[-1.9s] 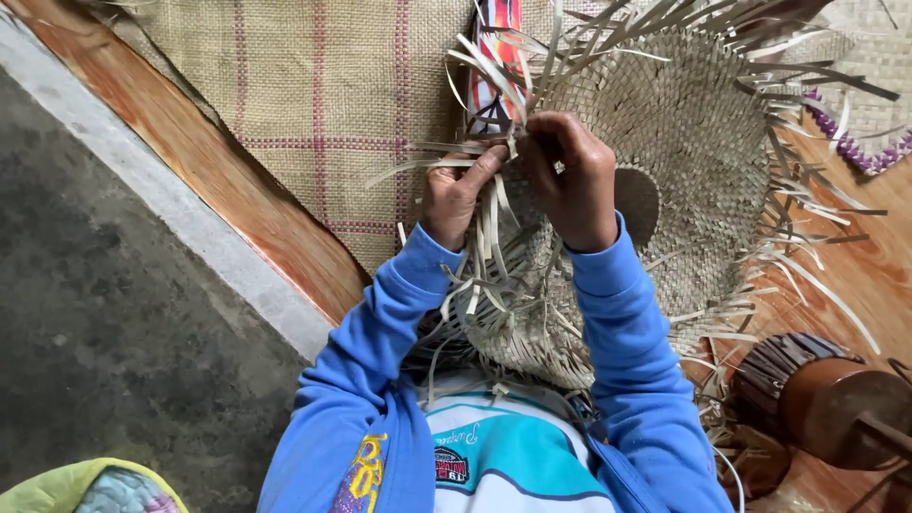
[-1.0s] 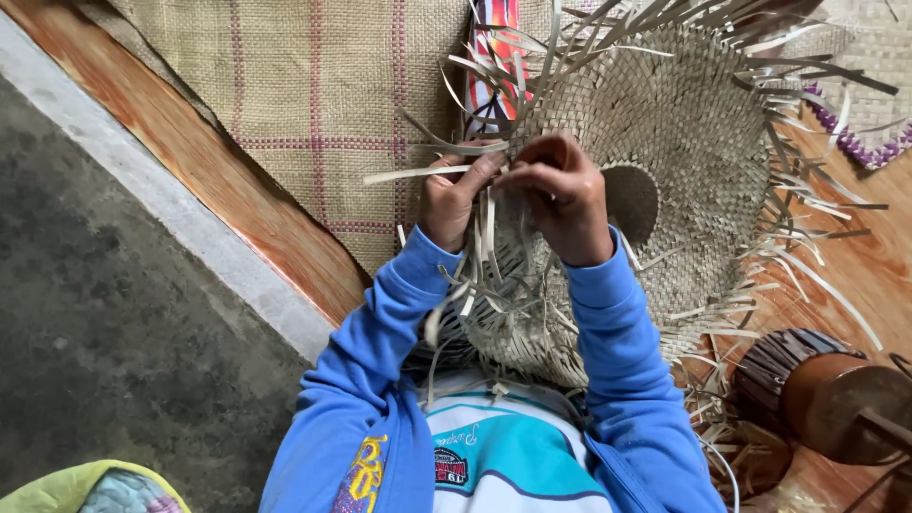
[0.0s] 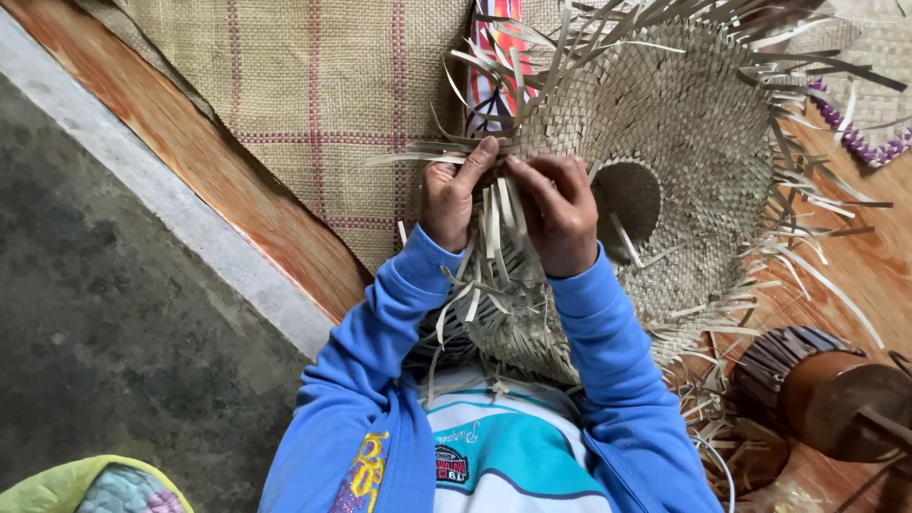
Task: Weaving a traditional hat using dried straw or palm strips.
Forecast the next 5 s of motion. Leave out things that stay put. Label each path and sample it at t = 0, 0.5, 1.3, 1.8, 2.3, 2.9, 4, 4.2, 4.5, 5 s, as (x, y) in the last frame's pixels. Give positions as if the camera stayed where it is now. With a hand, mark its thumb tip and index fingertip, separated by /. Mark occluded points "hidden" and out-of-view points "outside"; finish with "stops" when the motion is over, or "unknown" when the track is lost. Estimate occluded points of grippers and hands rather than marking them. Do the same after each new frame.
left hand: (494, 146)/(498, 150) (376, 130)/(315, 132) (502, 133)/(488, 130) (496, 127)/(496, 143) (504, 151)/(512, 140) (513, 142)/(501, 120) (506, 133)/(502, 121) (509, 128)/(503, 112) (518, 136)/(524, 118) (525, 125)/(524, 106)
right hand: (520, 172)/(507, 160) (513, 183)/(500, 162) (506, 153)/(504, 138) (536, 136)/(529, 124) (516, 154)/(517, 136) (523, 138)/(510, 110) (506, 160)/(516, 110) (517, 140)/(521, 126) (557, 105)/(550, 102) (511, 145)/(539, 113)

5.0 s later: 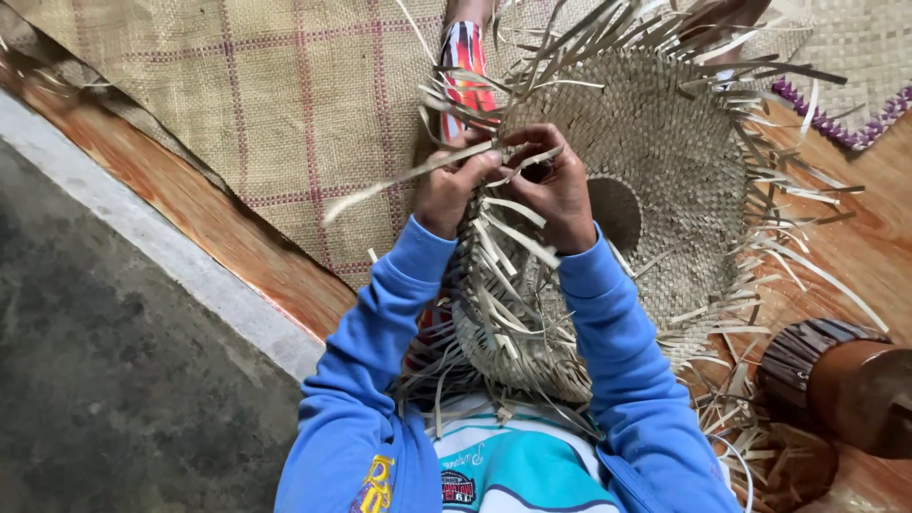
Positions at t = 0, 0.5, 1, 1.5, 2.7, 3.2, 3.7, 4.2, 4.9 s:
woven straw hat: (600, 217) (602, 217) (604, 216) (604, 217) (602, 221) (604, 219) (607, 221) (619, 224) (623, 225)
left hand: (497, 149)/(495, 133) (486, 147)/(483, 135) (492, 157)/(500, 144) (506, 147)/(503, 136) (495, 148)/(505, 139) (496, 144)/(495, 132) (511, 127)/(502, 116) (498, 129)/(493, 118) (493, 121)/(486, 105)
right hand: (483, 168)/(504, 137) (507, 160)/(504, 140) (506, 132)/(521, 120) (494, 156)/(513, 127) (516, 147)/(534, 143) (500, 162)/(515, 128) (496, 173)/(514, 103) (514, 145)/(519, 138) (501, 145)/(513, 120)

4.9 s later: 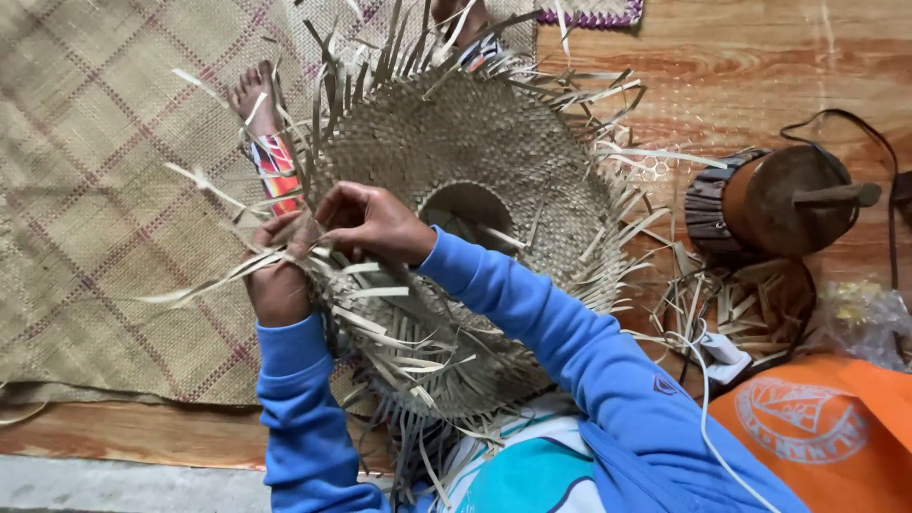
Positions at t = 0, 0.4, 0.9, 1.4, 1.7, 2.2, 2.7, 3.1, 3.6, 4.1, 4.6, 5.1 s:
woven straw hat: (466, 231) (449, 239) (429, 249) (411, 257) (422, 265) (430, 254) (458, 243) (469, 250) (465, 244) (438, 243) stops
left hand: (306, 225)/(294, 216) (287, 223)/(296, 226) (310, 206)/(300, 206) (104, 304)/(56, 321) (221, 242)/(213, 239) (312, 212)/(307, 212) (285, 228)/(271, 222) (292, 233)/(289, 219) (315, 209)/(310, 208) (316, 212)/(303, 205) (313, 208)/(309, 197) (322, 210)/(323, 196)
right hand: (322, 241)/(319, 215) (315, 259)/(299, 241) (331, 310)/(319, 293) (413, 215)/(414, 190) (373, 198)/(350, 183) (330, 223)/(306, 213) (304, 221)/(295, 209) (303, 221)/(298, 199) (322, 244)/(316, 213) (307, 240)/(285, 195) (331, 177)/(332, 170) (336, 185)/(330, 182)

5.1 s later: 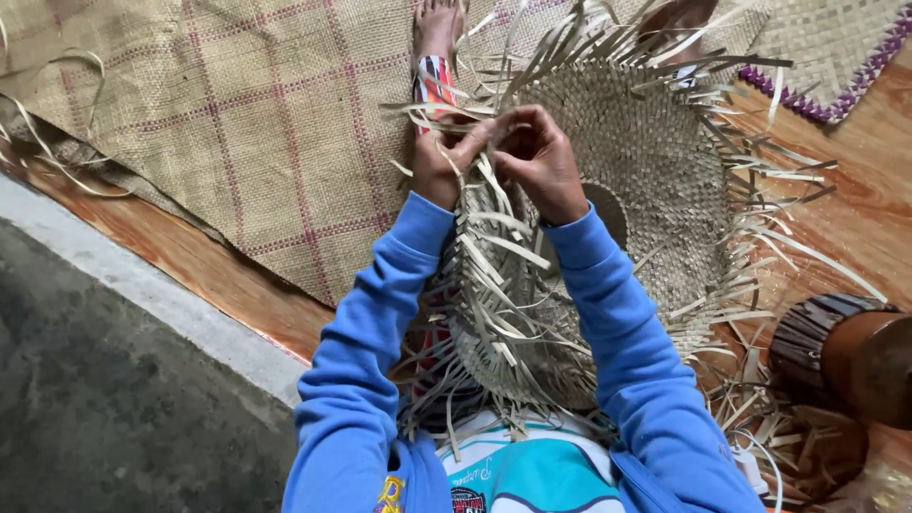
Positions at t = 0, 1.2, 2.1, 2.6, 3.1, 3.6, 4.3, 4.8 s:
left hand: (491, 137)/(500, 124) (491, 114)/(483, 105) (487, 115)/(487, 103) (497, 118)/(489, 96) (498, 112)/(502, 100) (507, 108)/(489, 100) (503, 103)/(500, 99) (504, 115)/(514, 105)
right hand: (521, 119)/(514, 114) (491, 150)/(504, 113) (502, 119)/(510, 106) (488, 141)/(502, 89) (544, 90)/(538, 88) (504, 134)/(516, 108) (503, 132)/(519, 102) (530, 110)/(533, 93)

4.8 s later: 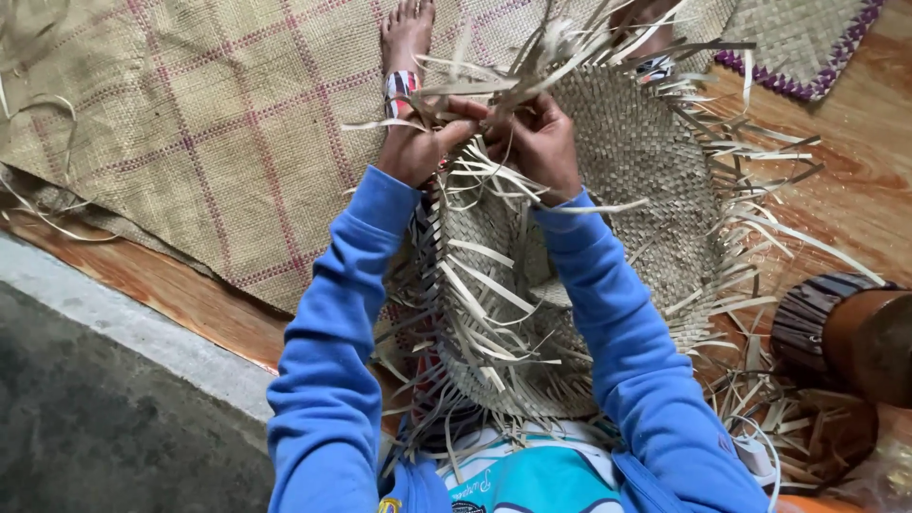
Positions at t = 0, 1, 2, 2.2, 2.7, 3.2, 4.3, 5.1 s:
left hand: (475, 124)/(483, 113) (467, 95)/(439, 117) (402, 125)/(429, 125) (433, 138)/(443, 149) (358, 172)/(371, 169) outside (541, 243)/(518, 201) (518, 222)/(483, 180)
right hand: (499, 117)/(501, 100) (461, 197)/(448, 186) (487, 200)/(495, 196) (456, 200)/(440, 168) (623, 98)/(610, 84) (566, 222)/(562, 216) (525, 308)/(535, 284) (521, 317)/(535, 293)

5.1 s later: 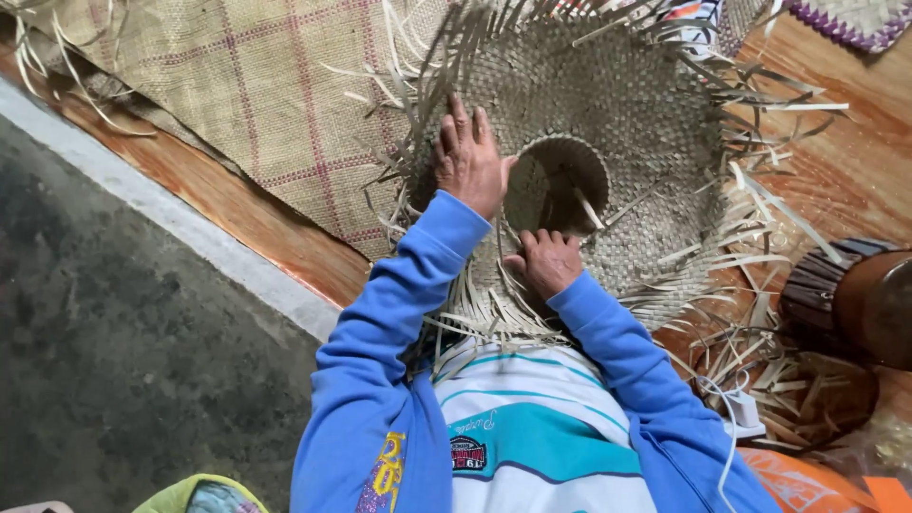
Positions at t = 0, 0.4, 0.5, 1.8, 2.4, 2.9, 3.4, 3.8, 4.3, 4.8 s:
left hand: (512, 158)/(477, 108) (515, 177)/(489, 120) (516, 180)/(490, 123) (291, 153)/(313, 127) (429, 86)/(426, 96) (424, 98)/(425, 101) (435, 101)/(438, 103) (446, 113)/(446, 108) (458, 102)/(453, 110) (413, 131)/(425, 123)
right hand: (507, 260)/(526, 238) (506, 261)/(525, 238) (506, 262)/(525, 238) (506, 258)/(525, 232) (497, 261)/(521, 237) (497, 264)/(521, 239) (498, 264)/(522, 238) (500, 265)/(520, 235) (506, 264)/(526, 237) (526, 258)/(547, 229)

